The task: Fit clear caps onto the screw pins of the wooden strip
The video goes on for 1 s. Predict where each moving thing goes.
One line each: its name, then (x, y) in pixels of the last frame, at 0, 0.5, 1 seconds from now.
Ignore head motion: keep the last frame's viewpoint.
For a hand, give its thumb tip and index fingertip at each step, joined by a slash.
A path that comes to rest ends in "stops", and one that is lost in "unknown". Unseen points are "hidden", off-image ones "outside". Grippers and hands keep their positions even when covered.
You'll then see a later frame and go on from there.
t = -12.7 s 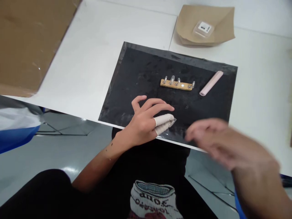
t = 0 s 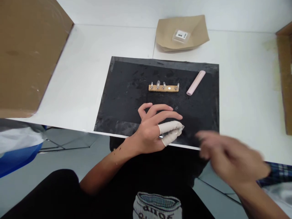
right hand: (179, 176)/(165, 172) (186, 160)/(172, 161) (196, 165)/(179, 163)

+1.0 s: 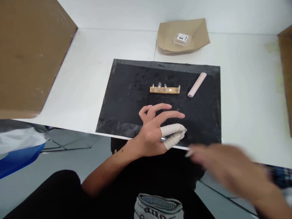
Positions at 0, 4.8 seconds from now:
clear cap on a metal pin: (185, 130) (179, 124)
left hand: (181, 130)/(181, 130) (177, 124)/(178, 123)
right hand: (197, 167)/(181, 165) (188, 165)/(169, 163)

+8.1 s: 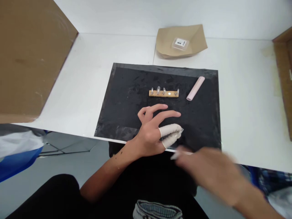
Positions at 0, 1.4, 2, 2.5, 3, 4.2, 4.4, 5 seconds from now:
clear cap on a metal pin: (182, 130) (185, 133) (183, 130) (179, 125) (174, 90) (171, 90) stops
small thin white filing tool: (175, 156) (162, 176) (159, 172) (156, 169) (168, 141) (168, 148) (168, 149) (167, 147)
left hand: (177, 129)/(179, 129) (181, 132)/(182, 132) (178, 130)/(179, 130) (176, 125)/(177, 124) (170, 91)/(172, 90) (166, 93)/(165, 81) (169, 96)/(169, 84) (172, 97)/(171, 83)
right hand: (190, 173)/(176, 168) (176, 176)/(174, 164) unknown

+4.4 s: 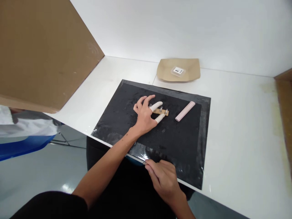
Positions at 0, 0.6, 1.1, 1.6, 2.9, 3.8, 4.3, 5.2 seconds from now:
small thin white filing tool: (145, 163) (145, 161) (150, 153) (153, 152) (149, 158) (148, 159) (148, 159) (150, 165)
left hand: (160, 114)/(161, 103) (163, 115)/(163, 103) (162, 115)/(164, 105) (163, 114)/(164, 107) (158, 115)/(161, 108) (159, 110)/(161, 107) (156, 116)/(159, 102) (133, 139)/(177, 139)
right hand: (149, 165)/(145, 161) (149, 163)/(145, 159) (150, 156)/(149, 152) (153, 156)/(153, 150) (150, 161)/(148, 156) (149, 161)/(147, 157) (150, 162)/(147, 157) (149, 167)/(144, 164)

